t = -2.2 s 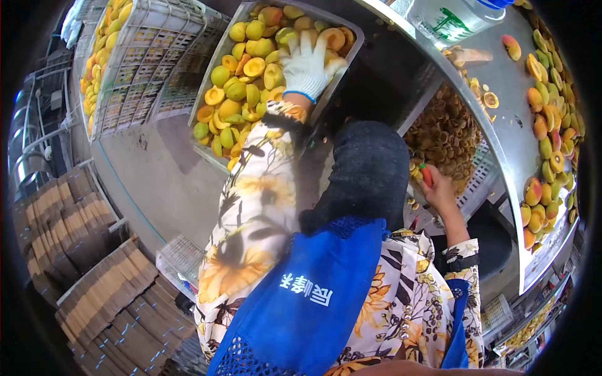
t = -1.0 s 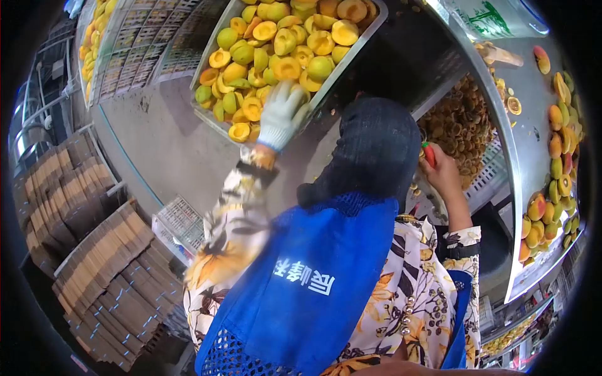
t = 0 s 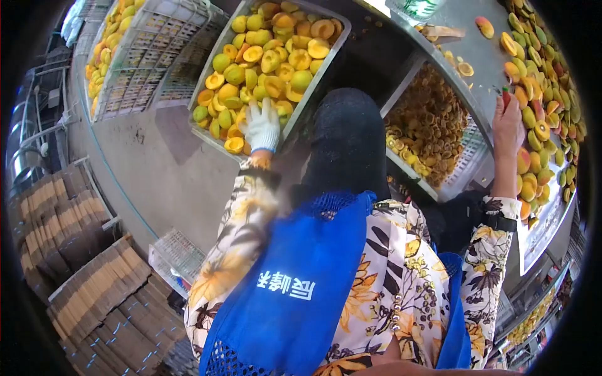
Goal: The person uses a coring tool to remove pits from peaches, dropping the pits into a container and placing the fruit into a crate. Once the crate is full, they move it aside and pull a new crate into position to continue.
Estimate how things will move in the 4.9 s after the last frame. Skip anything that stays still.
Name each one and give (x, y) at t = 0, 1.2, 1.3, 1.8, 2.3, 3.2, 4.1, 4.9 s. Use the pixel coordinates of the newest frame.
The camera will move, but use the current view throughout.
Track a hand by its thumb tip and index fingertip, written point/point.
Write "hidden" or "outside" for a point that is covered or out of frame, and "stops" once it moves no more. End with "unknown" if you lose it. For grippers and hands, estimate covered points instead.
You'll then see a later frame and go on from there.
grey crate of pitted peach halves: (268, 75) (268, 75) (268, 75) (265, 79) (272, 79) (275, 89) (288, 81) (289, 84)
red-handled coring tool: (506, 98) (495, 103) stops
left hand: (279, 111)/(269, 100) (267, 99)/(260, 91) (281, 96)/(274, 90) (286, 103)/(278, 102) (230, 145)/(236, 146) (213, 139)/(211, 141) (248, 46)/(234, 54) (250, 50)/(235, 57)
right hand: (500, 98)/(508, 96) (431, 127)/(426, 114) (423, 136)/(418, 122) (390, 134)/(381, 118) (349, 18)/(357, 11) (363, 44)/(375, 51) (360, 51)/(373, 57) (359, 48)/(369, 53)

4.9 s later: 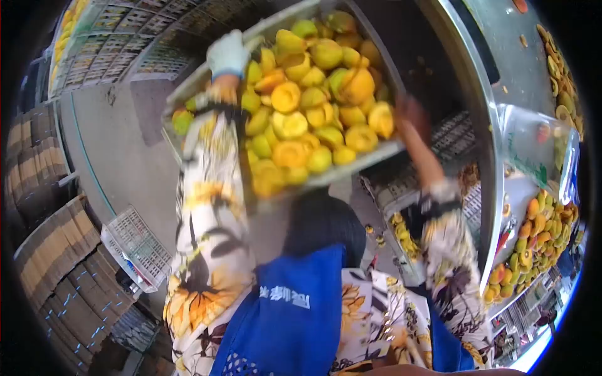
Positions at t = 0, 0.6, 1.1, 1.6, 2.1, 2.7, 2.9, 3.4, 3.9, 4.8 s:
grey crate of pitted peach halves: (296, 108) (298, 104) (293, 98) (297, 101) (296, 93) (303, 94) (305, 95) (305, 97) (294, 95) (289, 98)
left hand: (260, 41)/(237, 43) (257, 37)/(234, 40) (308, 48)/(303, 26) (271, 25)/(249, 30) (375, 76)/(377, 58) (351, 30)/(342, 14) (354, 35)/(343, 20) (361, 57)/(352, 49) (361, 55)/(354, 43) (375, 71)/(371, 38)
right hand: (398, 95)/(404, 101) (395, 92)/(403, 98) (395, 80)/(404, 90) stops

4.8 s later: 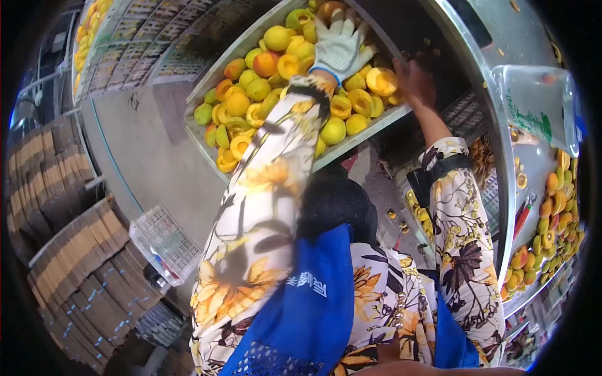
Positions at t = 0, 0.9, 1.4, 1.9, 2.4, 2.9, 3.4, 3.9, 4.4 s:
grey crate of pitted peach halves: (299, 85) (299, 89) (297, 94) (297, 94) (296, 92) (300, 99) (298, 90) stops
left hand: (375, 52)/(365, 22) (279, 64)/(274, 55) (333, 99)/(301, 69) (302, 90)/(284, 74) (241, 56)/(238, 53) (274, 54)/(253, 38) (325, 122)/(309, 114) (272, 86)/(255, 78) (307, 81)/(287, 60)
right hand: (395, 62)/(407, 68) (393, 62)/(405, 67) (394, 59)/(408, 63) (396, 60)/(413, 60) (397, 61)/(411, 67) (396, 62)/(410, 63) (423, 147)/(430, 136) (449, 232)/(454, 225) (433, 229)/(438, 224)

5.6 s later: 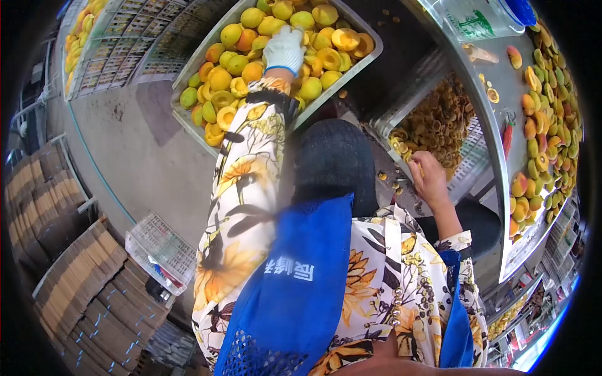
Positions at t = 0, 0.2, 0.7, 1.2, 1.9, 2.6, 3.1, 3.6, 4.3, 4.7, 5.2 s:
grey crate of pitted peach halves: (273, 68) (273, 68) (273, 68) (273, 68) (266, 71) (262, 54) (269, 61) stops
left hand: (304, 46)/(298, 33) (303, 44)/(295, 32) (253, 49)/(242, 48) (250, 50)/(242, 44) (234, 141)/(228, 135) (256, 108)/(254, 105) (240, 78)/(211, 74) (338, 57)/(328, 32) (356, 37)/(344, 15) (367, 34)/(354, 23) (476, 128)/(470, 109)
right hand: (411, 164)/(415, 159) (412, 164)/(416, 160) (405, 163)/(408, 161) (395, 163)/(395, 155) (476, 170)/(483, 157) (468, 268)/(469, 268) (445, 251)/(444, 249) (441, 250)/(439, 249) (434, 248)/(431, 248) (436, 267)/(432, 267) (521, 227)/(523, 224)

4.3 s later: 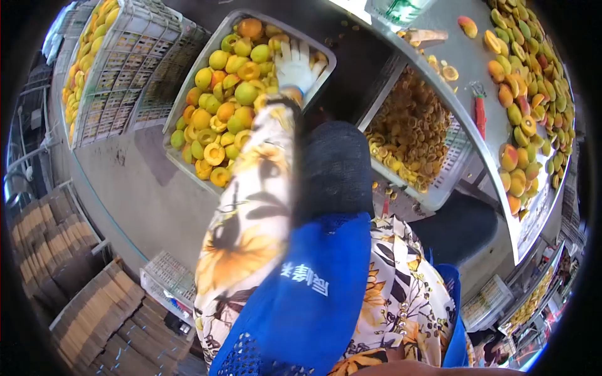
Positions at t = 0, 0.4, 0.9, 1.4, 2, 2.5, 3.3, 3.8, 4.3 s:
red-handled coring tool: (480, 113) (480, 113) (480, 113) (513, 117) (555, 96) (552, 133) (536, 225) (504, 225) (514, 229)
red-blushed peach half: (468, 26) (468, 26) (468, 26) (482, 44) hidden hidden hidden hidden hidden
bunch of peach halves: hidden hidden (497, 81) (497, 81) (489, 76) (465, 110) (465, 87) stops
yellow peach half: hidden hidden hidden hidden hidden hidden (504, 104) (470, 170) (477, 187)
left hand: (318, 59)/(303, 40) (327, 54)/(314, 45) (446, 123)/(437, 104) (487, 57)/(474, 29) (513, 72)/(505, 49) (500, 107)/(497, 92) (507, 120)/(505, 105) (473, 141)/(478, 157) (491, 168)/(488, 170)
right hand: (445, 252)/(443, 251) (452, 269)/(448, 270) (530, 210)/(532, 205) (470, 100)/(473, 98) (519, 78)/(519, 77) (508, 110)/(512, 108) (494, 184)/(498, 177) (467, 197)/(473, 190) (476, 192)/(476, 182)

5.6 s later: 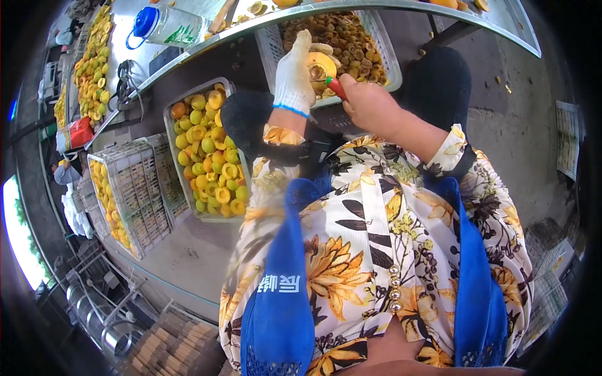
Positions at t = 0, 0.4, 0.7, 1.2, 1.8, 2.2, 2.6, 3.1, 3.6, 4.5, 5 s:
red-handled coring tool: (334, 86) (342, 98) (310, 122) (305, 94) (317, 95) (335, 67) (360, 74) (342, 92) (345, 86) (376, 57) outside
yellow peach half: (319, 70) (327, 75) (292, 108) (293, 74) (311, 69) (325, 52) (184, 102) (174, 111) (178, 106) hidden hidden
yellow peach half: hidden hidden hidden hidden hidden hidden hidden outside outside outside (350, 6)
left hand: (301, 33)/(326, 50) (316, 51)/(329, 61) (275, 88)/(292, 97) (259, 58)/(282, 53) (290, 42)/(312, 55) (288, 29)/(308, 39) (160, 108)/(181, 92) (180, 109)/(175, 114) (190, 108)/(184, 104) outside (370, 5)/outside
right hand: (347, 101)/(345, 89) (340, 116)/(340, 110) (311, 136)/(310, 131) (304, 119)/(307, 113) (317, 116)/(313, 112) (345, 72)/(334, 72) (354, 85)/(360, 70) (338, 103)/(345, 93) (341, 96)/(349, 87) (377, 67)/(372, 49) (372, 5)/outside

